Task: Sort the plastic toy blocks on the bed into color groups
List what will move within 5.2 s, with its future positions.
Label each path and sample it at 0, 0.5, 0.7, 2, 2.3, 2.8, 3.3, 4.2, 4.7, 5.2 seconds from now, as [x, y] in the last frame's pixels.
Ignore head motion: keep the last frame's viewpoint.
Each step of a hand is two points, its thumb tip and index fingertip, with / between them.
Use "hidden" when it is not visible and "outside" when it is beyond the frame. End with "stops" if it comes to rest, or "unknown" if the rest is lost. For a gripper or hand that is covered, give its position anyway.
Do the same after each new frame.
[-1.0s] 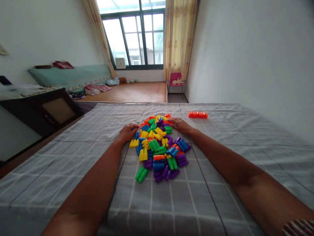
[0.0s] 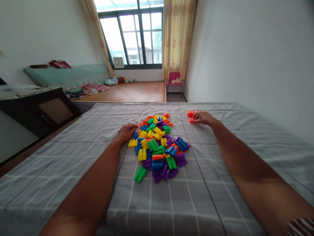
orange toy block: [166, 115] [166, 115] [166, 115] [166, 115] [166, 115] [166, 115] [169, 115] [195, 115] [194, 115] [195, 117]
right hand: [194, 122]/[193, 120] [192, 120]/[192, 117] [192, 119]/[192, 117] [171, 125]/[168, 124] [169, 126]/[166, 125] [171, 120]/[169, 117] [169, 118]/[168, 115] [194, 118]/[192, 115] [190, 115]/[189, 112] [169, 126]/[168, 126]

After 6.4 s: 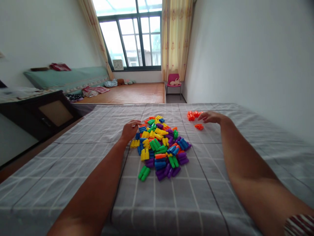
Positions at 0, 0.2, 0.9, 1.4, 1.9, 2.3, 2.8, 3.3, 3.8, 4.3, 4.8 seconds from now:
orange toy block: [199, 127] [199, 127] [198, 119] stops
yellow toy block: [161, 132] [161, 132] [161, 132] [162, 133] [172, 121] [197, 128] [196, 130] [194, 129] stops
right hand: [200, 123]/[199, 121] [198, 126]/[200, 125] [199, 120]/[197, 119] [162, 134]/[159, 132] [173, 121]/[171, 118] [196, 128]/[200, 127] [197, 135]/[195, 128] [196, 132]/[195, 127] [197, 132]/[196, 127] [197, 130]/[197, 125] [164, 130]/[164, 128]

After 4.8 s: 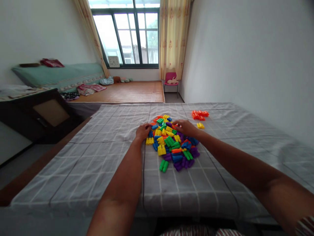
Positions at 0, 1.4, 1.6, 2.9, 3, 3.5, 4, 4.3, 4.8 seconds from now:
yellow toy block: [175, 127] [205, 126] stops
right hand: [175, 127]/[174, 125] [204, 126]/[203, 125] [204, 129]/[203, 124] [203, 121]/[201, 119] [204, 122]/[201, 120] [199, 125]/[198, 122] [199, 126]/[200, 123] [199, 127]/[199, 122] [199, 125]/[197, 119]

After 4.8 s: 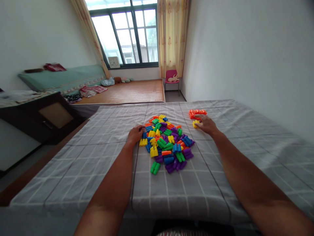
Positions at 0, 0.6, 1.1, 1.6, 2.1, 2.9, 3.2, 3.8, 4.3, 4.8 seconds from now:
yellow toy block: [152, 134] [151, 135] [189, 115] [208, 123] [207, 125] [202, 125] [202, 124] hidden hidden [202, 125]
right hand: [195, 124]/[193, 118] [155, 135]/[148, 135] [189, 117]/[190, 115] [206, 123]/[209, 124] [201, 130]/[202, 127] [204, 128]/[203, 124] [202, 127]/[203, 123] [200, 133]/[201, 132] [182, 129]/[182, 129] [153, 157]/[149, 153]

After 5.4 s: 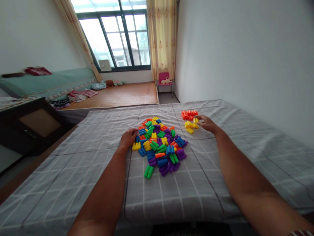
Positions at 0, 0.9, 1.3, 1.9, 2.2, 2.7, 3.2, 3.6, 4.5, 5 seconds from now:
yellow toy block: [147, 146] [147, 146] [147, 146] [147, 146] [153, 140] [198, 128] [197, 132] stops
yellow toy block: [164, 141] [164, 141] [164, 141] [164, 141] [164, 141] [164, 141] [164, 141] [164, 141] [164, 141] [166, 148]
right hand: [198, 123]/[194, 118] [189, 123]/[187, 119] [164, 135]/[161, 133] [147, 151]/[141, 145] [155, 137]/[153, 136] [198, 126]/[201, 126] [196, 131]/[200, 130] [194, 131]/[199, 131] [164, 134]/[163, 129] [170, 150]/[164, 145]

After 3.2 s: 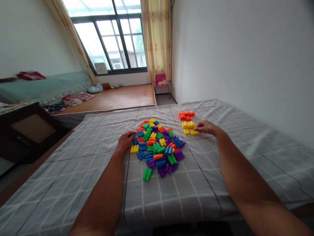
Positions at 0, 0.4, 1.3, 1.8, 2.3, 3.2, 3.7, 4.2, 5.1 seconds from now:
yellow toy block: [162, 142] [162, 142] [162, 142] [164, 149] [199, 123] [194, 124] [198, 126] stops
yellow toy block: [134, 149] [134, 149] [134, 149] [134, 149] [134, 149] [134, 149] [130, 150] [137, 140] [199, 130]
right hand: [193, 131]/[197, 130] [192, 131]/[196, 131] [162, 135]/[160, 130] [168, 151]/[162, 147] [198, 123]/[202, 124] [186, 122]/[186, 121] [134, 151]/[131, 149] [141, 145]/[133, 139] [201, 132]/[199, 130]

